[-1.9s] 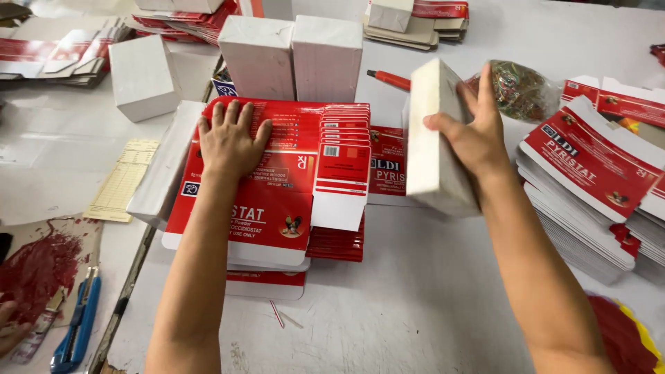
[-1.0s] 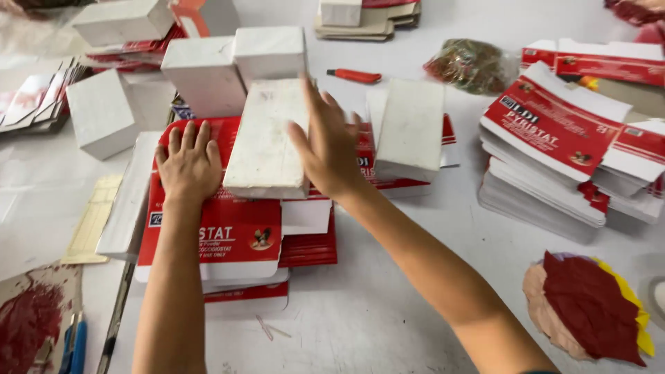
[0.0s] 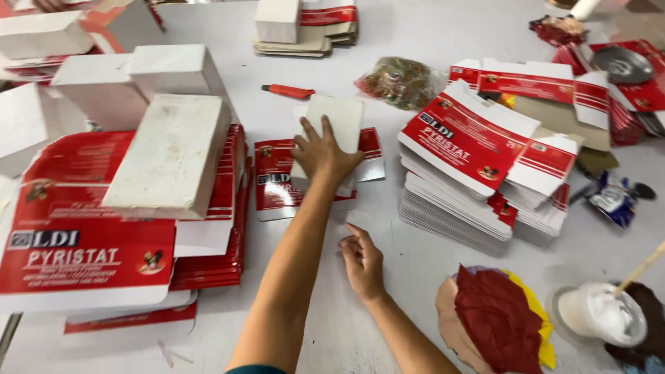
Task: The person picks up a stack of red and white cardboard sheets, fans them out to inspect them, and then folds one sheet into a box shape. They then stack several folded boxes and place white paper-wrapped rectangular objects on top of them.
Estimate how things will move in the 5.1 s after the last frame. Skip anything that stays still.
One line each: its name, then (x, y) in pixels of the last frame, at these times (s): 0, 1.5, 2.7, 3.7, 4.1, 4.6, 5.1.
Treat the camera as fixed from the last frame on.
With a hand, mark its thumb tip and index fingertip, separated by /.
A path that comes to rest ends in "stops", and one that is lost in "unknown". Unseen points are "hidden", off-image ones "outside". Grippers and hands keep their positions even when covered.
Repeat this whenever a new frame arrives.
white paper-wrapped block: (329, 138) (70, 167) (65, 196) stops
white paper-wrapped block: (299, 156) (299, 156) (329, 148) (117, 132) (121, 150) stops
left hand: (366, 158)/(321, 116) (137, 186)/(98, 144) (319, 308)/(320, 284) (311, 298)/(315, 288) (314, 298)/(320, 286) (326, 325)/(326, 307) outside
right hand: (346, 241)/(347, 223) (343, 245)/(344, 226) (294, 156)/(352, 117) (154, 168)/(102, 71) (273, 165)/(273, 129) (402, 261)/(386, 220) (503, 342)/(498, 337)

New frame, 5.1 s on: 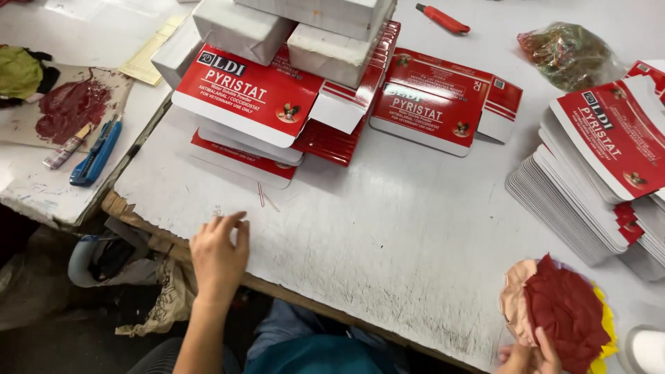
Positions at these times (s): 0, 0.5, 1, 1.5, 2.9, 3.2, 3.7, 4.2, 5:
small bunch of flat red and white cartons: (442, 102) (442, 102) (442, 102) (442, 102) (442, 144) (446, 164) (465, 262) (453, 272) (265, 275)
thin red and white paper scraps: (263, 195) (260, 211) hidden hidden hidden hidden hidden hidden hidden
left hand: (249, 225)/(245, 214) (248, 218)/(245, 217) (121, 266)/(117, 263) (353, 237)/(352, 228) (452, 126)/(435, 101) (453, 165)/(441, 135) (363, 234)/(369, 192) (358, 244)/(352, 176) (190, 215)/(201, 216)
right hand: (533, 333)/(529, 328) (523, 328)/(533, 325) (528, 335)/(537, 324) (526, 336)/(538, 325) (523, 327)/(538, 318) (537, 332)/(556, 323) (533, 311)/(620, 285) (509, 337)/(621, 290) (369, 254)/(397, 216)

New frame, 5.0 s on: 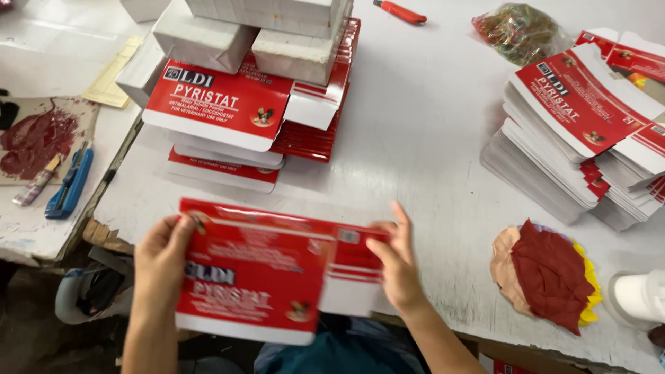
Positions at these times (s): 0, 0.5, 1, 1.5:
small bunch of flat red and white cartons: (272, 270) (214, 208) (229, 201) (223, 199)
left hand: (191, 217)/(202, 218) (174, 159)/(164, 164) (173, 158)/(165, 163) (174, 145)/(167, 149)
right hand: (372, 241)/(395, 202) (308, 187)/(340, 153) (308, 178)/(346, 144) (308, 174)/(351, 147)

